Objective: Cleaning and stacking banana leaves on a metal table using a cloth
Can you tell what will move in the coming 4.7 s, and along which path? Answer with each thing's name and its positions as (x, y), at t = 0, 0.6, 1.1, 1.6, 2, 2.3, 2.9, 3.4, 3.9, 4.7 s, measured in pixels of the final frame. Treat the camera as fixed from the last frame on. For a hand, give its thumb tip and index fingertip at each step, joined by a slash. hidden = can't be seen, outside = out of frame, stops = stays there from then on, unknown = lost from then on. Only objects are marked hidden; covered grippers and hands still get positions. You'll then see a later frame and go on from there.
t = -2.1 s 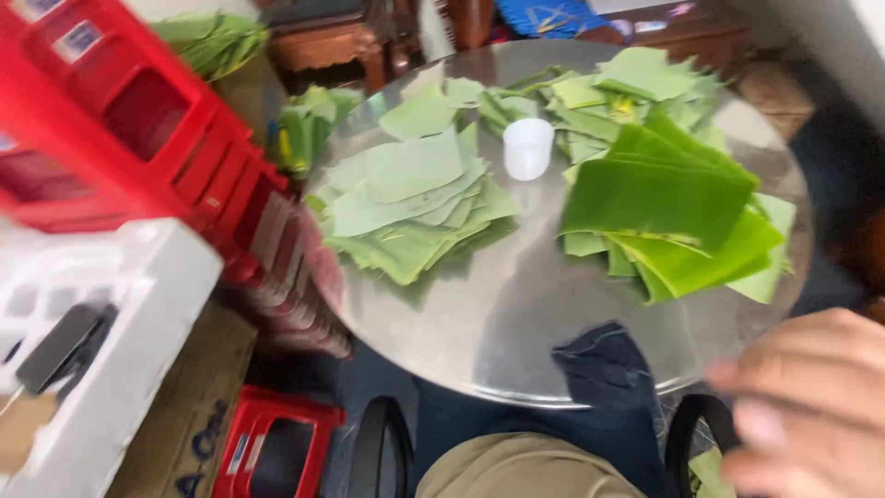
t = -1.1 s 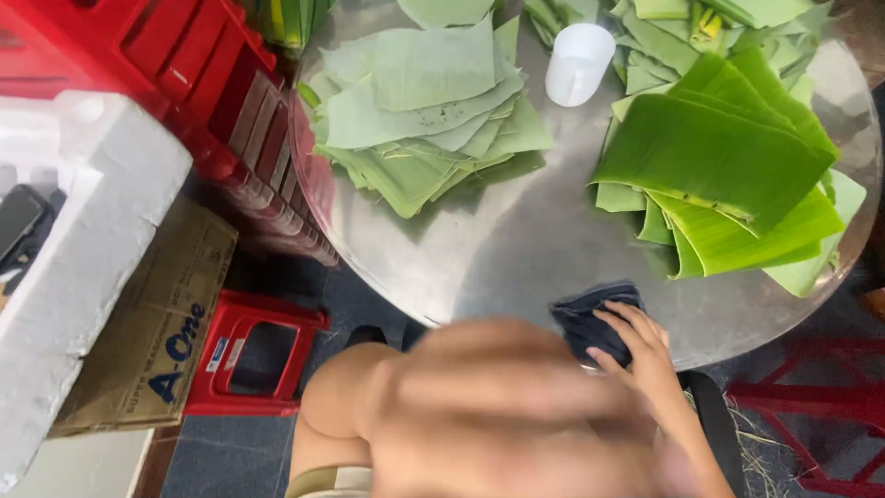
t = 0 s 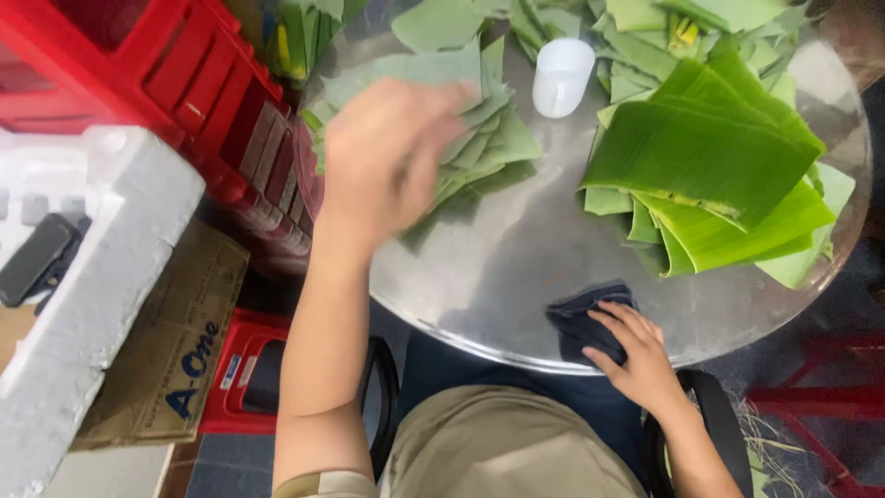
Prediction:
dark blue cloth: (589, 324) (587, 322) (610, 327) (647, 329) (636, 355) (588, 303) (530, 297) (504, 320) (527, 329) (522, 339)
square banana leaf piece: hidden hidden (495, 218) (531, 275) stops
left hand: (453, 118)/(452, 91) (369, 118)/(376, 109) (454, 274)/(458, 262) (460, 272)/(451, 241) (605, 360)/(623, 321) (542, 340)/(541, 289) (455, 291)/(446, 255) (525, 325)/(512, 265) (508, 309)/(517, 277) (456, 333)/(481, 357)
right hand: (587, 351)/(590, 314) (584, 351)/(589, 315) (619, 332)/(628, 309) (665, 334)/(685, 308) (653, 355)/(658, 319) (637, 291)/(637, 253) (590, 268)/(607, 232) (537, 357)/(536, 277) (563, 316)/(550, 302) (556, 323)/(549, 297)

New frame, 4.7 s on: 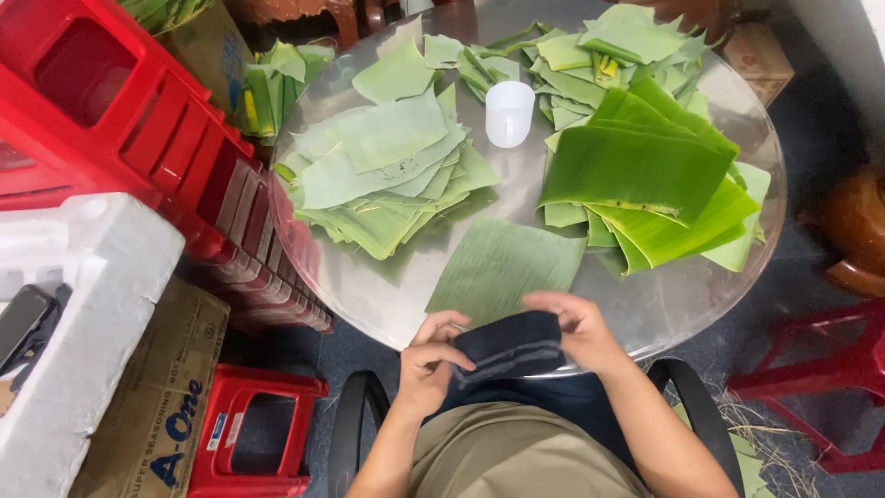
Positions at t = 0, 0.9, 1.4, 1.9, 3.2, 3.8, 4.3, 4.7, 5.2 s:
dark blue cloth: (507, 349) (542, 280) (448, 290) (452, 292) (489, 302) (570, 330) (462, 276) (455, 287) (508, 303)
left hand: (446, 352)/(471, 369) (439, 327)/(436, 327) (433, 333)/(431, 319) (433, 333)/(430, 316) (438, 334)/(433, 315) (444, 335)/(436, 318) (439, 337)/(437, 318) (439, 339)/(439, 320) (447, 336)/(438, 320)
right hand: (536, 330)/(527, 307) (530, 270)/(534, 254) (440, 314)/(419, 308) (443, 316)/(424, 309) (479, 324)/(464, 324) (557, 349)/(556, 366) (459, 286)/(449, 294) (452, 311)/(430, 311) (504, 326)/(484, 329)

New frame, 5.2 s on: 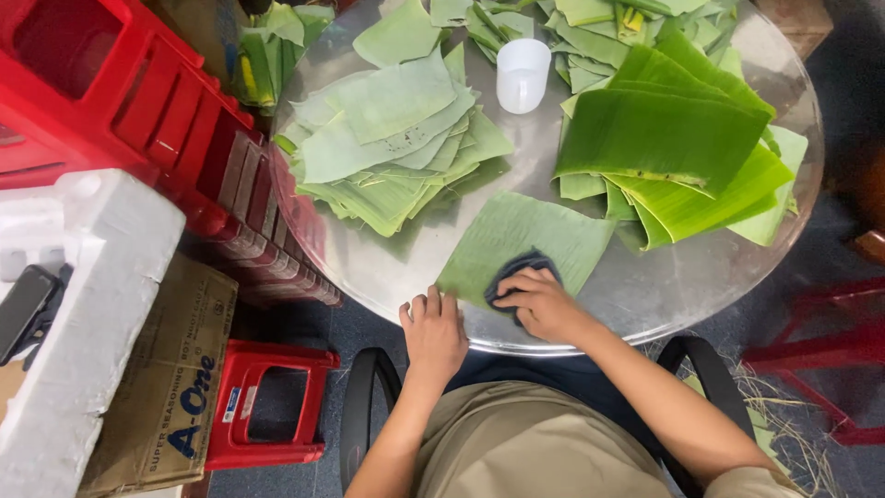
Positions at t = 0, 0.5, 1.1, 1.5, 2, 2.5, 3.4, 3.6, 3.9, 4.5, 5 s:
dark blue cloth: (523, 281) (587, 294) (500, 240) (457, 255) (484, 233) (536, 208) (443, 268) (500, 232) (474, 238) (508, 220) (504, 301)
square banana leaf piece: (527, 257) (522, 262) (527, 290) (526, 283) (522, 287) (516, 285) (523, 282) (517, 288) (518, 284) stops
left hand: (459, 315)/(450, 298) (471, 322)/(454, 296) (457, 314)/(443, 296) (457, 313)/(432, 279) (455, 314)/(425, 266) (456, 313)/(419, 256) stops
right hand: (519, 305)/(498, 308) (586, 288)/(565, 307) (488, 259)/(478, 246) (452, 271)/(446, 261) (477, 239)/(476, 230) (524, 218)/(523, 210) (443, 281)/(435, 268) (494, 238)/(495, 232) (476, 241)/(473, 236) (500, 231)/(498, 223) (496, 327)/(478, 317)

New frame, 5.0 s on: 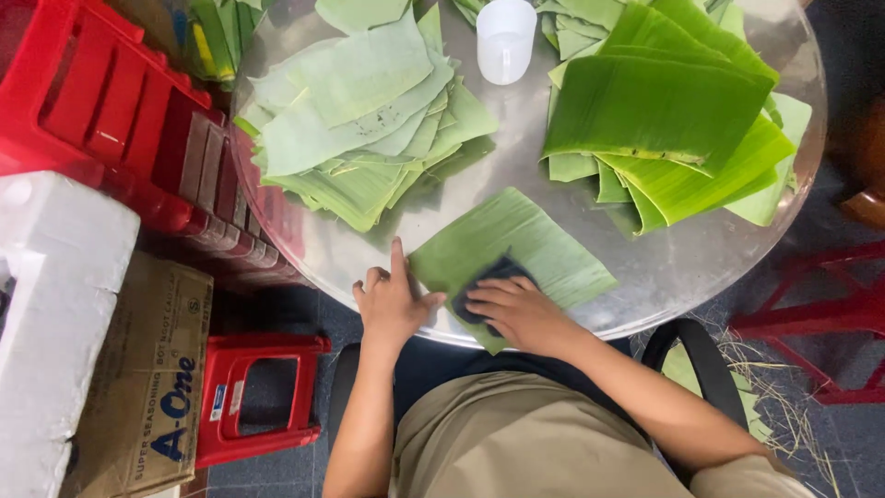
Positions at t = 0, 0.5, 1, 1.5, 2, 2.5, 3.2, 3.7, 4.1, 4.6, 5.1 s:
dark blue cloth: (494, 290) (492, 286) (536, 240) (523, 239) (520, 239) (485, 277) (534, 237) (560, 227) (552, 230) (462, 245) (542, 191)
square banana leaf piece: (509, 267) (503, 256) (490, 252) (494, 250) (494, 255) (494, 252) (496, 255) (495, 256) (500, 256) (503, 249) (497, 248)
left hand: (447, 302)/(396, 242) (459, 307)/(417, 238) (473, 324)/(433, 266) (474, 335)/(433, 268) (477, 337)/(433, 267) (476, 336)/(433, 269) (478, 338)/(436, 267) (478, 336)/(437, 266) (479, 337)/(439, 267) (482, 337)/(439, 267) (486, 338)/(480, 292)
right hand: (486, 318)/(467, 309) (489, 283)/(481, 278) (531, 257)/(526, 243) (514, 261)/(509, 243) (504, 263)/(499, 240) (467, 299)/(461, 287) (517, 250)/(513, 225) (539, 240)/(539, 214) (546, 235)/(532, 215) (445, 259)/(442, 238) (522, 191)/(530, 180)

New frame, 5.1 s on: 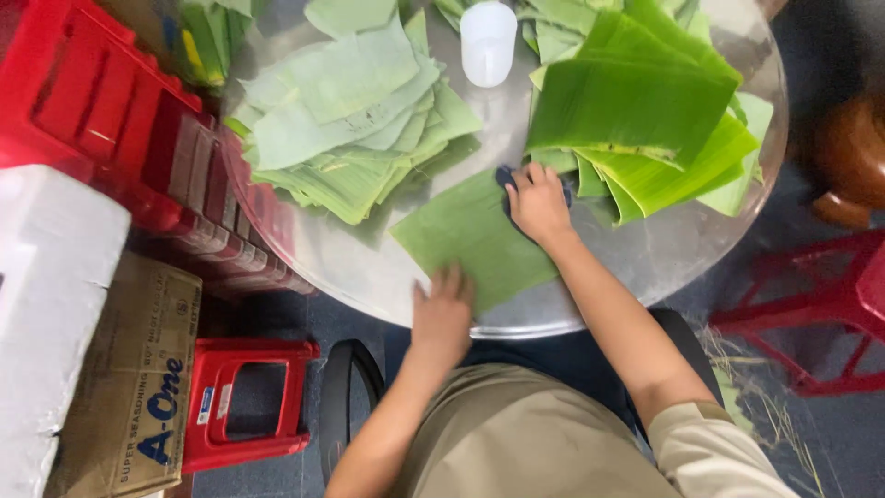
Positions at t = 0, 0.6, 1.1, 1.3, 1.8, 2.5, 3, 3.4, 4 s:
dark blue cloth: (526, 188) (758, 268) (479, 250) (452, 251) (413, 250) (468, 278) (480, 268) (480, 263) (476, 256)
square banana leaf piece: (484, 241) (517, 224) (473, 258) (475, 257) (475, 252) stops
left hand: (474, 328)/(468, 284) (448, 247)/(463, 243) (397, 246)/(398, 239) (402, 265)/(404, 260) (397, 276)/(400, 271) (417, 292)/(406, 271) (424, 305)/(410, 274) (422, 305)/(409, 274) (411, 300)/(411, 274)
right hand: (507, 188)/(514, 178) (805, 236)/(769, 200) (478, 224)/(496, 208) (450, 251)/(452, 218) (428, 270)/(406, 251) (480, 298)/(452, 276) (450, 290)/(437, 286) (447, 280)/(436, 275) (441, 292)/(437, 290)

